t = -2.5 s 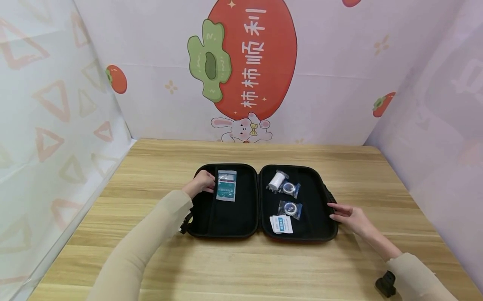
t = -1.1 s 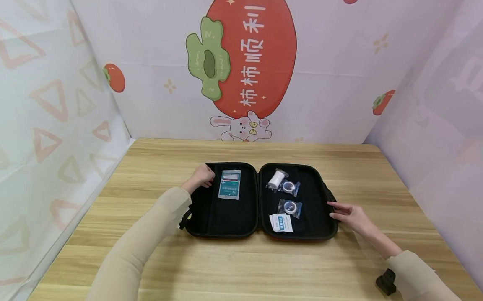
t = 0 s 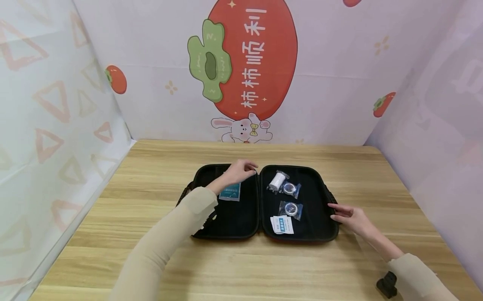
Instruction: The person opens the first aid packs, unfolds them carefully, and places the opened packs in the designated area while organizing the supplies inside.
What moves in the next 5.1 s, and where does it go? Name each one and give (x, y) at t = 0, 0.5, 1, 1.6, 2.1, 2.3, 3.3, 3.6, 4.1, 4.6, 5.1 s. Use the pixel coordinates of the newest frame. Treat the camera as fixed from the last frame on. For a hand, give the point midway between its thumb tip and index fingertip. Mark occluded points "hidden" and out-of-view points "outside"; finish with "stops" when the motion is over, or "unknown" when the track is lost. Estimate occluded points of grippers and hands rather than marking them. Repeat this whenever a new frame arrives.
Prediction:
wrapped white gauze roll: (278, 181) (278, 181) (279, 181) (278, 180) (276, 177) (276, 176) (273, 172) (273, 173) (264, 176) (246, 178) (226, 187)
left hand: (257, 170) (276, 178) (283, 185) (282, 186) (279, 182) (277, 180) (274, 172) (273, 173) (263, 175) (244, 178) (225, 185)

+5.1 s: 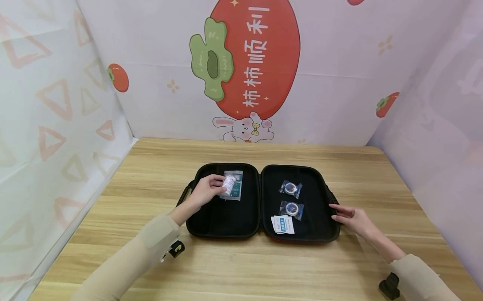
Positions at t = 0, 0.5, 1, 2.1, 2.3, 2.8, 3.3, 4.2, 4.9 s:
wrapped white gauze roll: (227, 186) (210, 193) (206, 200) (210, 209) (218, 210) (225, 212) stops
left hand: (226, 184) (207, 193) (204, 200) (209, 212) (211, 212) (216, 214) (217, 214) (204, 206) (190, 197)

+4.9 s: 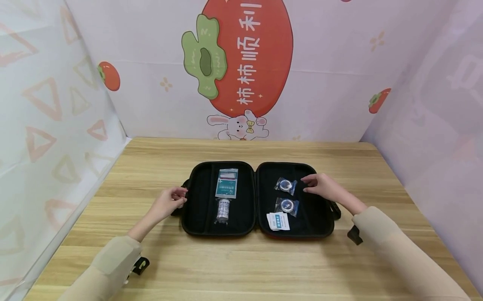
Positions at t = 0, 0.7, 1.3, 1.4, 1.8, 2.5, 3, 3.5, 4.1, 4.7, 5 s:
tape roll in clear wrapper: (285, 185) (285, 185) (285, 185) (285, 185) (286, 183) (300, 175) (308, 173) (307, 175) (303, 177) (296, 178) (295, 178)
right hand: (305, 185) (290, 183) (284, 186) (285, 186) (286, 185) (299, 176) (309, 172) (309, 175) (304, 178) (298, 177) (298, 177)

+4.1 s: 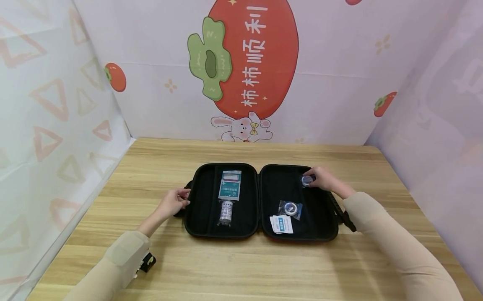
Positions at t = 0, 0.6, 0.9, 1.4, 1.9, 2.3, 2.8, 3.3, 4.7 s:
tape roll in clear wrapper: (307, 180) (300, 181) (299, 181) (297, 181) (292, 180) (291, 179) (291, 179) (290, 179) (287, 180)
right hand: (308, 181) (302, 180) (302, 179) (302, 179) (300, 179) stops

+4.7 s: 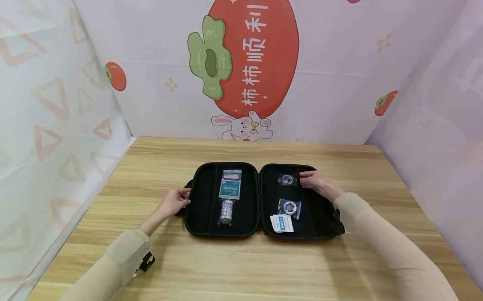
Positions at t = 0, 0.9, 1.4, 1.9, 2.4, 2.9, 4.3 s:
tape roll in clear wrapper: (290, 207) (290, 207) (290, 207) (290, 208) (290, 208) (294, 203) (317, 190)
right hand: (297, 178) (297, 189) (291, 203) (291, 210) (289, 211) (295, 205) (318, 190)

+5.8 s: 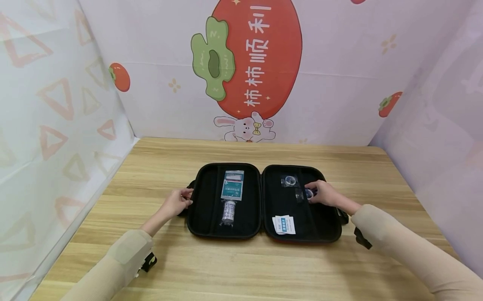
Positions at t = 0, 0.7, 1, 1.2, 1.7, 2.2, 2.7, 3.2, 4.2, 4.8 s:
tape roll in clear wrapper: (306, 194) (298, 194) (296, 193) (296, 193) (294, 192) (290, 193) stops
right hand: (308, 195) (305, 193) (303, 193) (302, 191) (301, 193) (298, 194) (301, 193) (304, 194) (298, 203) (285, 221)

